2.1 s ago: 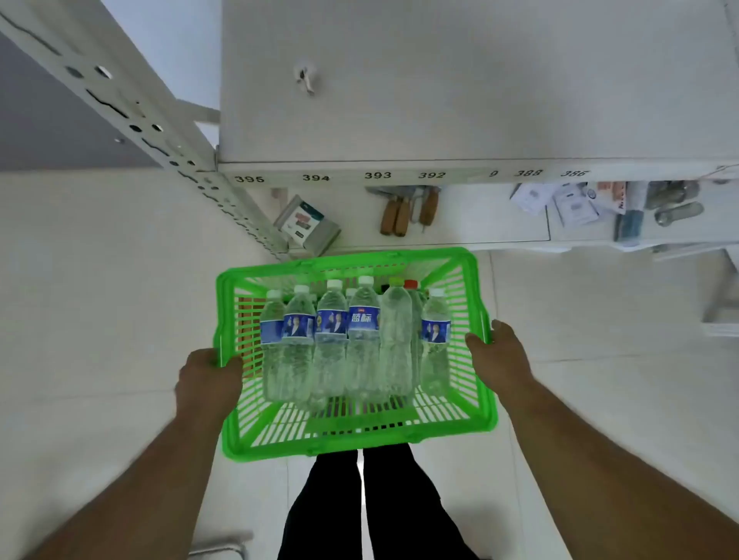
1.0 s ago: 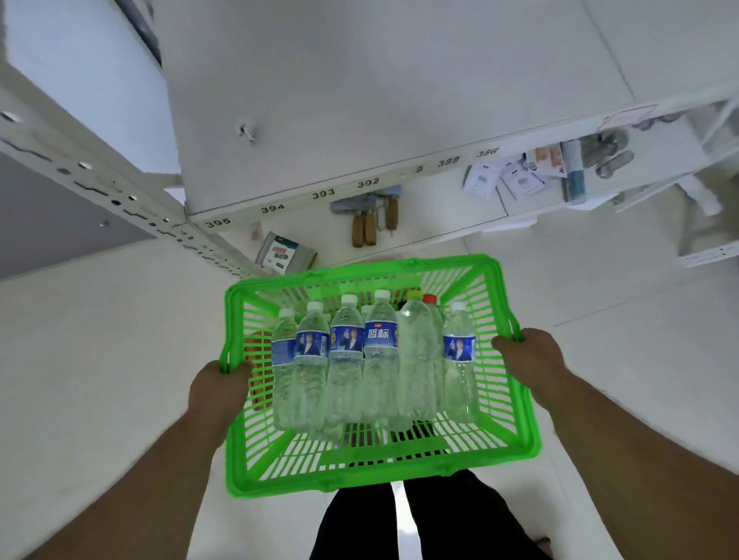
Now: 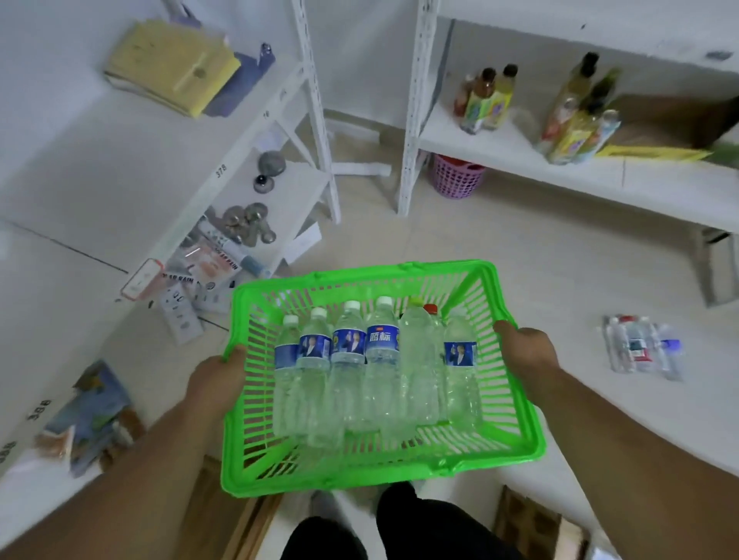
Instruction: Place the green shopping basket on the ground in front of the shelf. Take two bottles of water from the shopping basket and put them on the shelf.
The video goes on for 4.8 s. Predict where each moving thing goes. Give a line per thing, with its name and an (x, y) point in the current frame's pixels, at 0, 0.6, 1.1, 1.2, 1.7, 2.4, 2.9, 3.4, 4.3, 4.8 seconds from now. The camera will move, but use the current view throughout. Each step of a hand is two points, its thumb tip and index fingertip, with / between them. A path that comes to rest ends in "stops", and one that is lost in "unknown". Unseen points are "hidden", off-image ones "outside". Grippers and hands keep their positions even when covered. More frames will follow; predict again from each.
green shopping basket: (379, 379) (444, 276) (464, 237) (465, 236) (451, 247) stops
water bottle with blue portrait label: (312, 369) (312, 369) (312, 369) (312, 369) (312, 369) (312, 369) (312, 369) (422, 231) (421, 222) (442, 140)
water bottle with blue portrait label: (348, 365) (348, 365) (348, 365) (348, 365) (348, 365) (348, 365) (348, 365) (437, 231) (439, 220) (476, 135)
left hand: (240, 343)/(234, 372) (356, 199)/(344, 223) (406, 162)/(394, 184) (409, 165)/(399, 187) (407, 197)/(400, 211) (407, 211)/(398, 219) (428, 230)/(412, 229) (427, 239)/(411, 239) (424, 229)/(412, 227) (449, 152)/(439, 147)
right hand: (496, 323)/(503, 349) (577, 233)/(555, 267) (577, 203)/(559, 229) (570, 205)/(555, 228) (526, 229)/(516, 241) (510, 234)/(504, 246) (451, 216)/(451, 219) (439, 219)/(440, 225) (437, 208)/(442, 216) (475, 121)/(476, 124)

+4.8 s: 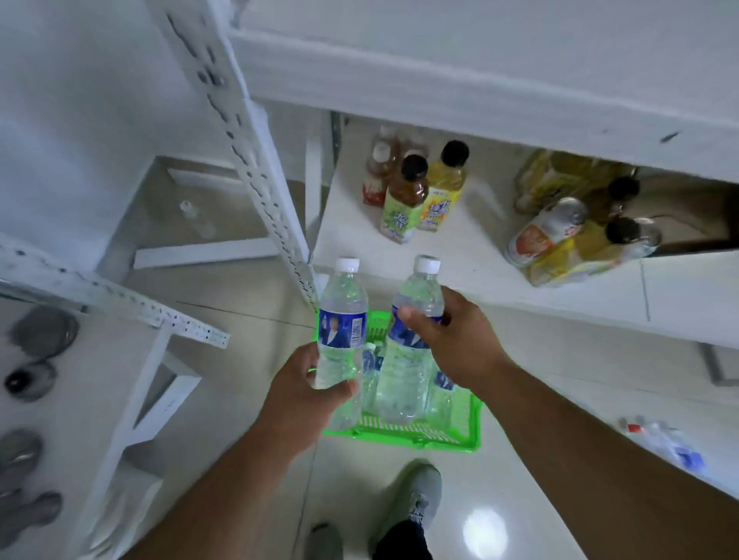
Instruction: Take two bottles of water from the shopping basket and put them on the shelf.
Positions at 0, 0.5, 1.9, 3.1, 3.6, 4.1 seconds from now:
water bottle with blue portrait label: (341, 343) (323, 383) hidden outside outside outside
water bottle with blue portrait label: (411, 339) (703, 436) hidden outside outside outside
left hand: (359, 387)/(338, 354) outside unknown

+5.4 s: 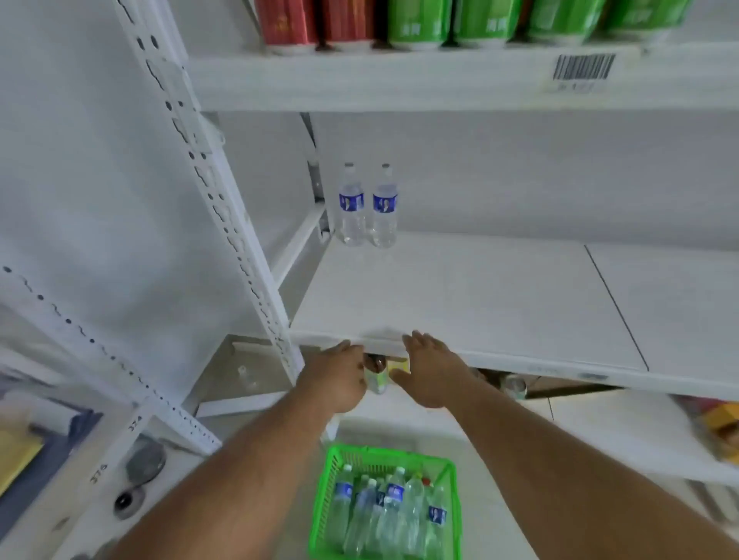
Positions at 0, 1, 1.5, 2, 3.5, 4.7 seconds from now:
water bottle with blue text label: (391, 506) (391, 506) (391, 506) (392, 507) (331, 476) (369, 338)
clear bottle with lime-green cap: (411, 514) (411, 514) (411, 514) (411, 516) (382, 464) (433, 310)
left hand: (364, 377)/(361, 345) (360, 495)/(348, 472) (386, 514)/(370, 502) (399, 522)/(381, 511) (330, 532)/(329, 496) (380, 385)/(371, 352)
right hand: (391, 366)/(407, 335) (404, 497)/(426, 485) (406, 497)/(417, 506) (405, 490)/(413, 499) (375, 434)/(385, 426) (415, 282)/(427, 269)

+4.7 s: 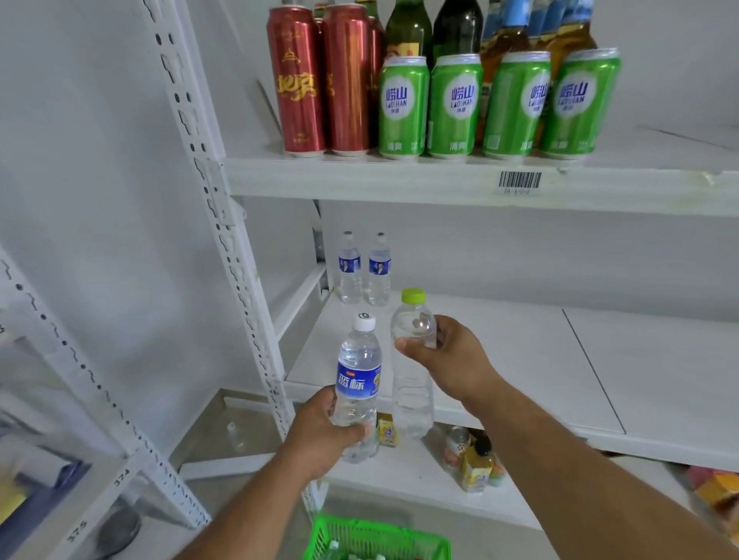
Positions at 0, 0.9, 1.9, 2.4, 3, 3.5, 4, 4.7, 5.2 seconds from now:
water bottle with blue text label: (358, 389) (338, 307) (347, 283) stops
clear bottle with lime-green cap: (413, 365) (376, 298) (375, 280) stops
left hand: (367, 435)/(359, 403) (349, 333)/(339, 314) (352, 305)/(344, 290) (353, 302)/(344, 288) (343, 319)/(333, 298) (331, 359)/(330, 326) (340, 503)/(338, 453) outside/(324, 545) outside/(347, 553)
right hand: (398, 339)/(409, 328) (364, 280)/(377, 274) (367, 270)/(374, 264) (368, 276)/(379, 266) (368, 288)/(390, 278) (349, 355)/(372, 328) (366, 499)/(391, 456) outside outside

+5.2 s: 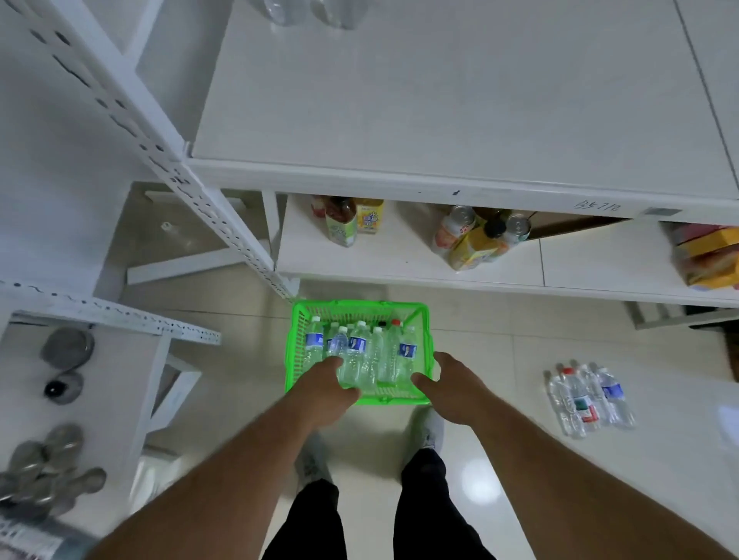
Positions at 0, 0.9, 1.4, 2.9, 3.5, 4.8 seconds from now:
clear bottle with red cap: (394, 350) (394, 350) (394, 350) (373, 357) (355, 338) (319, 386)
water bottle with blue portrait label: (406, 356) (406, 356) (404, 346) (392, 358) (387, 329) (720, 558)
left hand: (359, 389)/(340, 357) (388, 367)/(378, 356) (395, 367)/(379, 358) (380, 368)/(365, 363) (367, 354)/(351, 346) (375, 551)/(334, 461)
right hand: (412, 373)/(435, 352) (406, 356)/(403, 356) (402, 346)/(411, 345) (387, 344)/(394, 347) (386, 322)/(390, 318) unknown

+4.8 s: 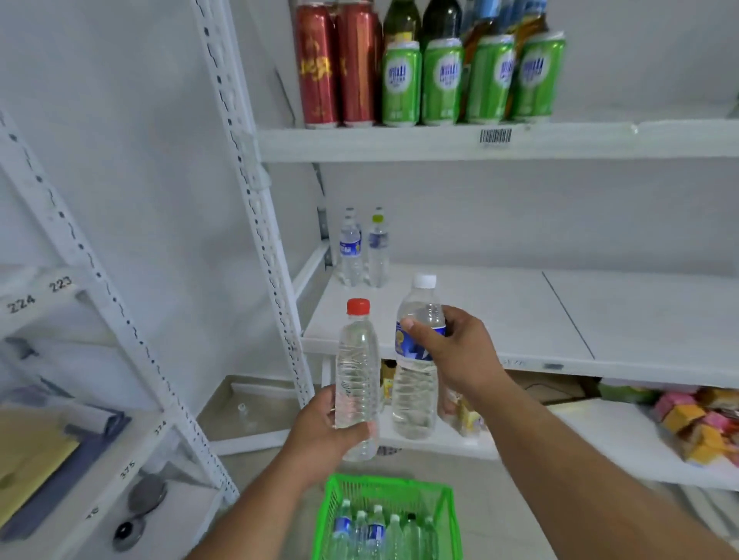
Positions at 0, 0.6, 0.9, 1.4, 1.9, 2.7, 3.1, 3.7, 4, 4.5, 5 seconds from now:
clear bottle with red cap: (357, 379) (355, 317) (347, 298) (349, 276) (346, 265) stops
water bottle with blue portrait label: (418, 356) (407, 290) (391, 269) (375, 257) (374, 255) (376, 258) stops
left hand: (371, 436)/(360, 399) (366, 357)/(357, 329) (354, 329)/(347, 306) (359, 298)/(346, 284) (355, 286)/(347, 272) (357, 283)/(346, 270) (354, 292)/(343, 276) (346, 342)/(345, 316) (364, 425)/(361, 392) (349, 494)/(345, 462) (328, 501)/(322, 484)
right hand: (408, 321)/(408, 325) (396, 263)/(399, 268) (381, 248)/(383, 256) (370, 248)/(371, 242) (369, 249)/(373, 240) (368, 253)/(376, 243) (372, 265)/(393, 258) (364, 347)/(379, 325) (386, 420)/(401, 394) (385, 486)/(405, 460) (361, 489)/(383, 474)

